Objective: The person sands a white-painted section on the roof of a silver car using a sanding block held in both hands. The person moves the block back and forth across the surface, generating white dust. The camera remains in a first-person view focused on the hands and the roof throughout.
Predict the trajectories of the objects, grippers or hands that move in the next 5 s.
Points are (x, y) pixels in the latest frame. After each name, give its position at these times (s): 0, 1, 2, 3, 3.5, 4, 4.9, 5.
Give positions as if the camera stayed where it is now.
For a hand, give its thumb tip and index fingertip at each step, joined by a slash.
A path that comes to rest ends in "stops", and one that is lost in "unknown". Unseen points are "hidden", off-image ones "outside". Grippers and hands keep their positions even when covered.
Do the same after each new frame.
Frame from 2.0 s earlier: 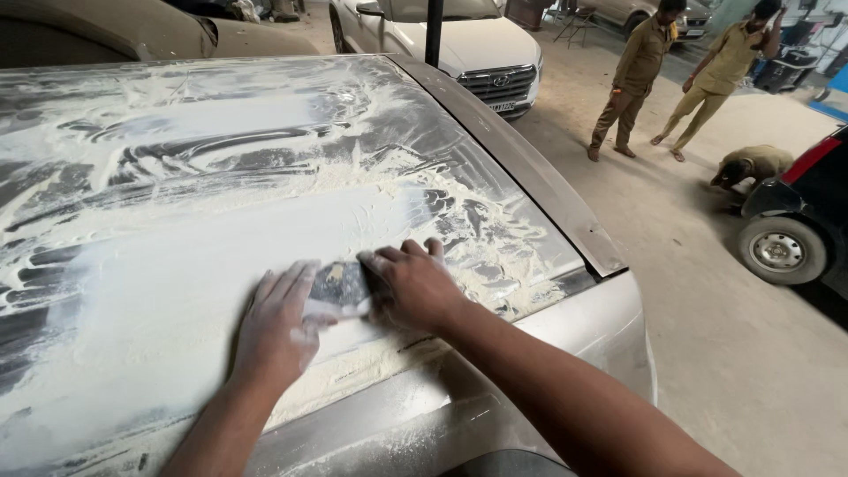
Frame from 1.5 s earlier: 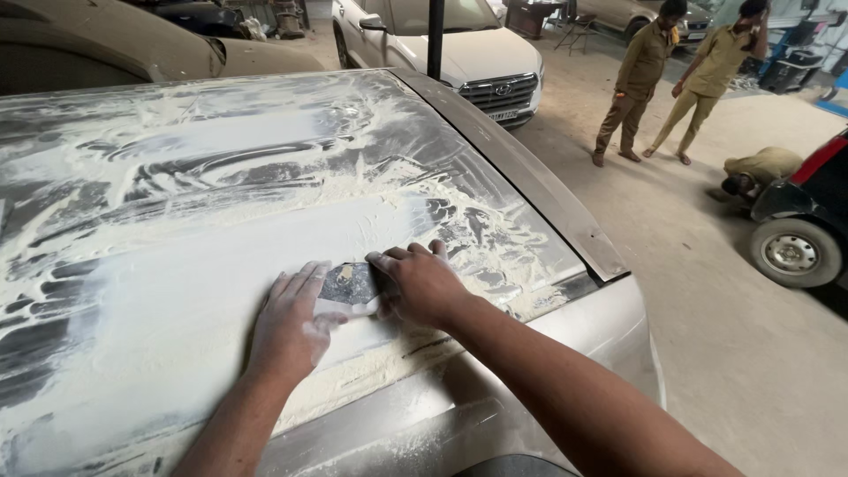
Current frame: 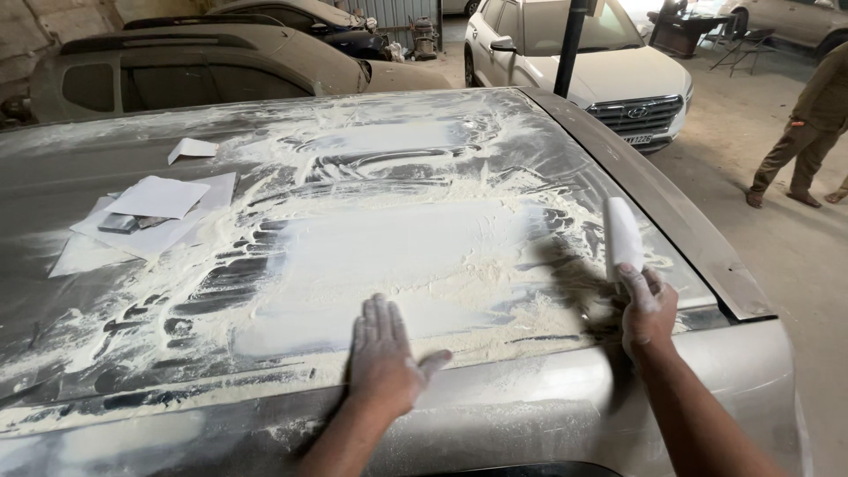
sanding block wrapped in white sandpaper: (623, 244) (605, 251) (395, 320) (368, 313) (384, 323) (402, 286) (379, 275) (385, 283)
left hand: (447, 350)/(387, 301) (375, 355)/(331, 309) (395, 351)/(372, 288) (230, 353)/(207, 386) (212, 354)/(198, 387) (235, 342)/(226, 367) (221, 350)/(211, 377) (218, 353)/(208, 379)
right hand: (623, 263)/(623, 259) (614, 271)/(616, 258) (411, 344)/(421, 286) (351, 303)/(371, 318) (361, 311)/(368, 320) (389, 290)/(398, 284) (378, 273)/(389, 262) (382, 281)/(394, 267)

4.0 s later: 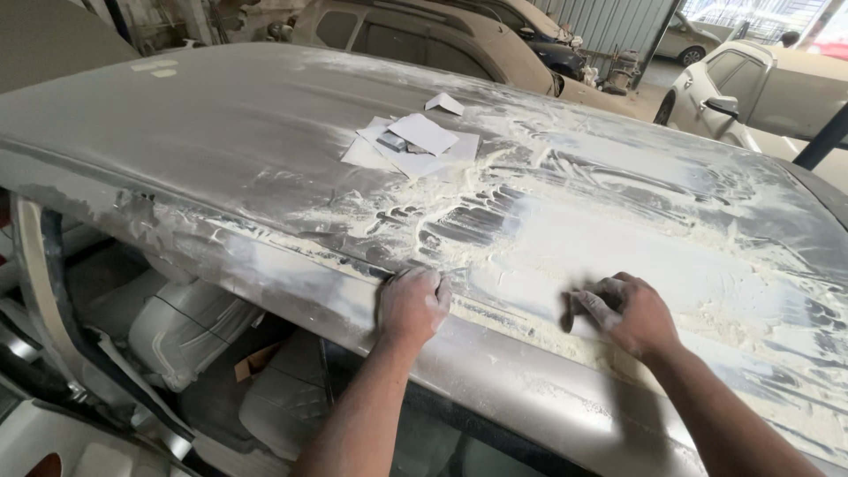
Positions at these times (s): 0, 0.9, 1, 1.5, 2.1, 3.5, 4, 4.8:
sanding block wrapped in white sandpaper: (596, 305) (581, 284) (585, 295) (593, 321) (587, 282) (624, 334) (611, 307) (607, 319)
left hand: (447, 280)/(430, 297) (436, 281)/(419, 298) stops
right hand: (585, 303)/(590, 301) (584, 282)/(594, 277) (586, 291)/(599, 283) (589, 300)/(601, 291) (594, 288)/(605, 281) (619, 309)/(627, 300) (613, 299)/(619, 295) (605, 312)/(611, 315)

